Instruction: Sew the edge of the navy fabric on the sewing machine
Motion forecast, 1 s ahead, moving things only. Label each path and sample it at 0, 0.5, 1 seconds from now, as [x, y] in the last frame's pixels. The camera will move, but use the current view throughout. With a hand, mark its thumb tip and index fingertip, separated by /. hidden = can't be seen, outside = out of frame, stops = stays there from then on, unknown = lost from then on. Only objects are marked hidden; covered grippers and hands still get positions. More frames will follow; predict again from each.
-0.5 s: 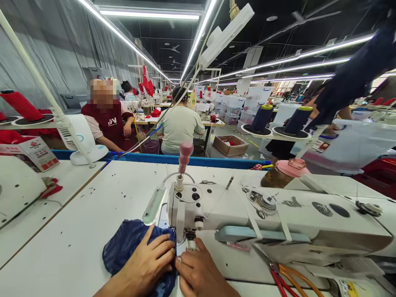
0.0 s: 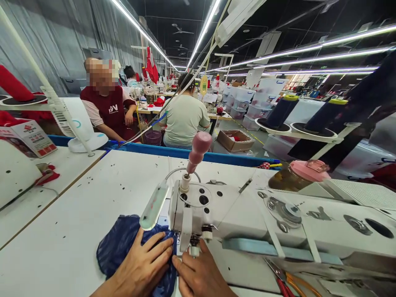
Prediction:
navy fabric: [133, 247] [137, 254] [139, 250]
left hand: [169, 261]/[174, 252] [165, 249]/[174, 242] [164, 244]/[174, 242]
right hand: [186, 271]/[174, 262] [185, 263]/[175, 251] [186, 255]/[177, 247]

